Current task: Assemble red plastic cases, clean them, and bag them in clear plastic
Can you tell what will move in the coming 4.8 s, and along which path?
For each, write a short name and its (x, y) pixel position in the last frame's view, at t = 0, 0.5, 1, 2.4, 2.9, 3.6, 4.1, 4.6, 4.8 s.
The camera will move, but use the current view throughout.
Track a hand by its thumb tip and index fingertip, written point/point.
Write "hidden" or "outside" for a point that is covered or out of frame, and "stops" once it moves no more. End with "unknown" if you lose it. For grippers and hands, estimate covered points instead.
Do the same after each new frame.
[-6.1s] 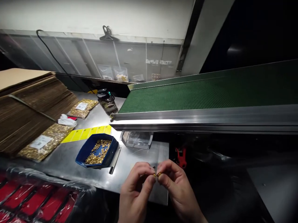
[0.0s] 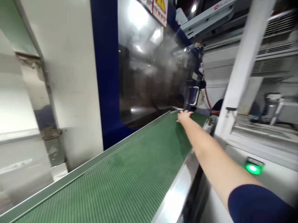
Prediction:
red plastic case with black trim: (188, 115) (159, 115) hidden hidden hidden hidden hidden hidden hidden
right hand: (172, 116)/(174, 113) (160, 120)/(159, 121) unknown

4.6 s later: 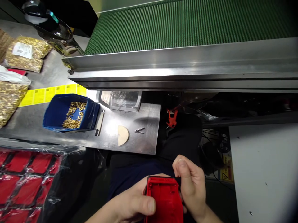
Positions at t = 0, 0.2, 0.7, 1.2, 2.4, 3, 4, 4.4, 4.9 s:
red plastic case with black trim: (164, 201) (163, 201) (163, 202) (163, 203) (141, 205) (138, 207) (140, 209) (145, 209) (144, 207)
small metal clippers: (139, 131) (139, 131) (139, 131) (139, 131) (137, 133) (146, 166) (137, 192) (151, 168) (155, 146)
left hand: (155, 207)/(180, 191) (155, 209)/(181, 191) (153, 212)/(175, 194) (154, 215)/(176, 195) (117, 219)/(154, 176) (125, 222)/(153, 178) outside/(156, 194) (147, 221)/(160, 195) (137, 210)/(155, 178)
right hand: (179, 161)/(176, 180) (172, 164)/(169, 182) (180, 162)/(176, 180) (171, 162)/(169, 180) (139, 135)/(139, 132) (149, 165)/(149, 161) (147, 195)/(143, 194) (156, 170)/(153, 168) (154, 149)/(156, 147)

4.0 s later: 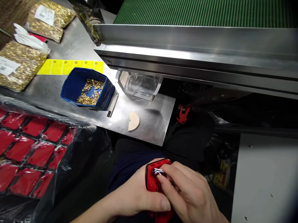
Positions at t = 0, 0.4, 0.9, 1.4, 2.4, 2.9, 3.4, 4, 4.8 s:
red plastic case with black trim: (158, 188) (163, 189) (159, 187) (159, 186) (156, 195) (156, 195) (156, 194) (152, 188) (143, 158)
small metal clippers: (159, 172) (172, 153) (168, 135) (161, 167) (152, 169) (154, 169) (168, 136) (163, 128) (158, 119)
left hand: (175, 210)/(172, 178) (169, 200)/(176, 180) (156, 188)/(168, 164) (157, 197)/(168, 161) (156, 198)/(167, 197) (159, 202)/(163, 192) (145, 203)/(172, 173) (132, 201)/(167, 163) (125, 151)/(154, 148)
right hand: (164, 177)/(159, 176) (172, 156)/(169, 155) (166, 139)/(168, 137) (165, 176)/(160, 169) (163, 176)/(157, 173) (163, 175)/(158, 172) (166, 139)/(168, 138) (159, 129)/(161, 129) (164, 160)/(161, 154)

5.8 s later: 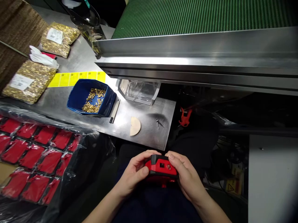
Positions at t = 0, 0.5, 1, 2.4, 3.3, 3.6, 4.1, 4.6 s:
red plastic case with black trim: (162, 169) (150, 162) (149, 163) (153, 169) (149, 156) (151, 166) (153, 164) (152, 163)
left hand: (149, 170)/(158, 157) (141, 176)/(147, 149) (142, 159)/(150, 156) (151, 158)/(154, 152) (152, 170)/(145, 140) (149, 153)/(154, 148) (148, 151)/(154, 144) (150, 151)/(153, 147)
right hand: (168, 154)/(173, 170) (156, 177)/(154, 175) (151, 177)/(148, 176) (152, 170)/(155, 178) (154, 169)/(152, 171) (153, 167)/(154, 175) (155, 158)/(152, 163) (154, 160)/(151, 161)

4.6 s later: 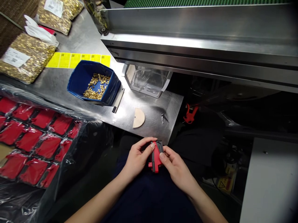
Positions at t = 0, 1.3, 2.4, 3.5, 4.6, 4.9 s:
red plastic case with black trim: (156, 157) (157, 153) (143, 165) (133, 171) (147, 164) (147, 168)
left hand: (155, 144)/(157, 140) (161, 169)/(158, 138) (129, 161)/(150, 139) (132, 154)/(141, 143) (130, 137)/(150, 135) (130, 136)/(151, 134)
right hand: (159, 154)/(154, 155) (160, 144)/(159, 155) (153, 159)/(141, 156) (141, 137)/(137, 140) (159, 152)/(150, 156) (157, 162)/(149, 154)

